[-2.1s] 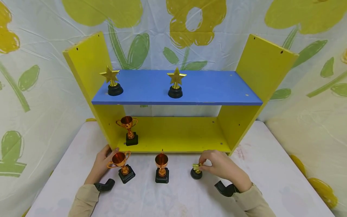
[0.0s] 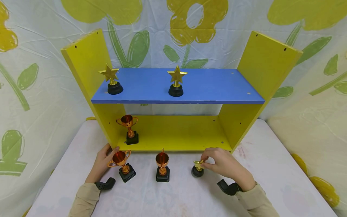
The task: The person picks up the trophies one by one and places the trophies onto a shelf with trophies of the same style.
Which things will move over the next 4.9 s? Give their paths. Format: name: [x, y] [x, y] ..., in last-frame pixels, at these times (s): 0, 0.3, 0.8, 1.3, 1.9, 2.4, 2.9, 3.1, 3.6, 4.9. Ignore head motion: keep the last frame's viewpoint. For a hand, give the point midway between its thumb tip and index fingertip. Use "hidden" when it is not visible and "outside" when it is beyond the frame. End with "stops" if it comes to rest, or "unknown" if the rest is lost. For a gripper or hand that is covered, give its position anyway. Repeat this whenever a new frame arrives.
gold star trophy with round black base: [198, 168] [198, 168] [197, 170] [198, 168] [200, 166] [202, 163] [203, 162] [203, 161] [204, 159] [206, 153]
right hand: [207, 165] [207, 165] [205, 166] [207, 165] [209, 163] [211, 160] [213, 159] [213, 159] [215, 158] [218, 152]

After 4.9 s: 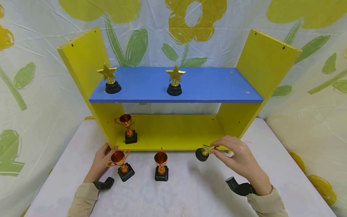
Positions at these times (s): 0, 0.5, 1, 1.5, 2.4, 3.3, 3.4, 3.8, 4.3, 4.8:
gold star trophy with round black base: [204, 153] [206, 151] [207, 148] [209, 146] [212, 144] [213, 143] [213, 143] [214, 143] [211, 144] [210, 144]
right hand: [217, 151] [217, 148] [220, 145] [224, 144] [227, 142] [229, 141] [229, 141] [230, 140] [226, 141] [225, 142]

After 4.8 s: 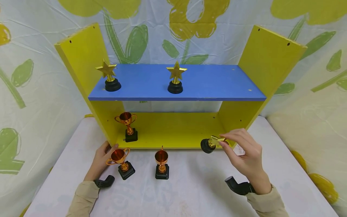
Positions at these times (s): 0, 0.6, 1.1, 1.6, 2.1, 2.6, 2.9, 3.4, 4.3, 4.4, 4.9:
gold star trophy with round black base: [212, 143] [212, 144] [210, 144] [209, 144] [209, 144] [212, 144] [213, 143] [216, 143] [221, 138] [221, 138] [222, 134]

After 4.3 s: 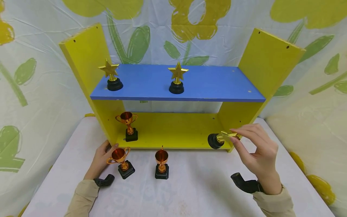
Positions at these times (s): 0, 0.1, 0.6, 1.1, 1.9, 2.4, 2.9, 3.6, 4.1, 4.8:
gold star trophy with round black base: [221, 138] [221, 138] [222, 134] [223, 130] [224, 129] [226, 127] [226, 126] [230, 118] [234, 109] [239, 95]
right hand: [238, 136] [238, 135] [239, 131] [240, 126] [242, 124] [244, 122] [245, 121] [251, 112] [255, 99] [260, 80]

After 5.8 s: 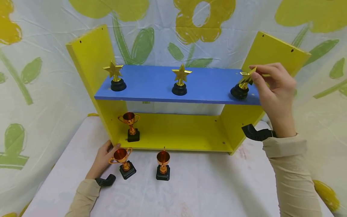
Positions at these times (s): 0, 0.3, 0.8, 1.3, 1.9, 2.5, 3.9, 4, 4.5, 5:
right hand: [258, 71] [257, 71] [256, 70] [262, 70] [265, 76] [252, 97] [207, 128] [203, 130] [190, 135] [179, 141]

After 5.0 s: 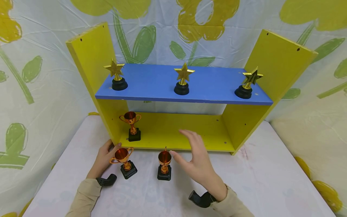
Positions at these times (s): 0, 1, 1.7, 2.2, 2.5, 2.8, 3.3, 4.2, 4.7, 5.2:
right hand: [181, 141] [169, 154] [168, 156] [167, 154] [167, 154] [166, 155] [167, 155] stops

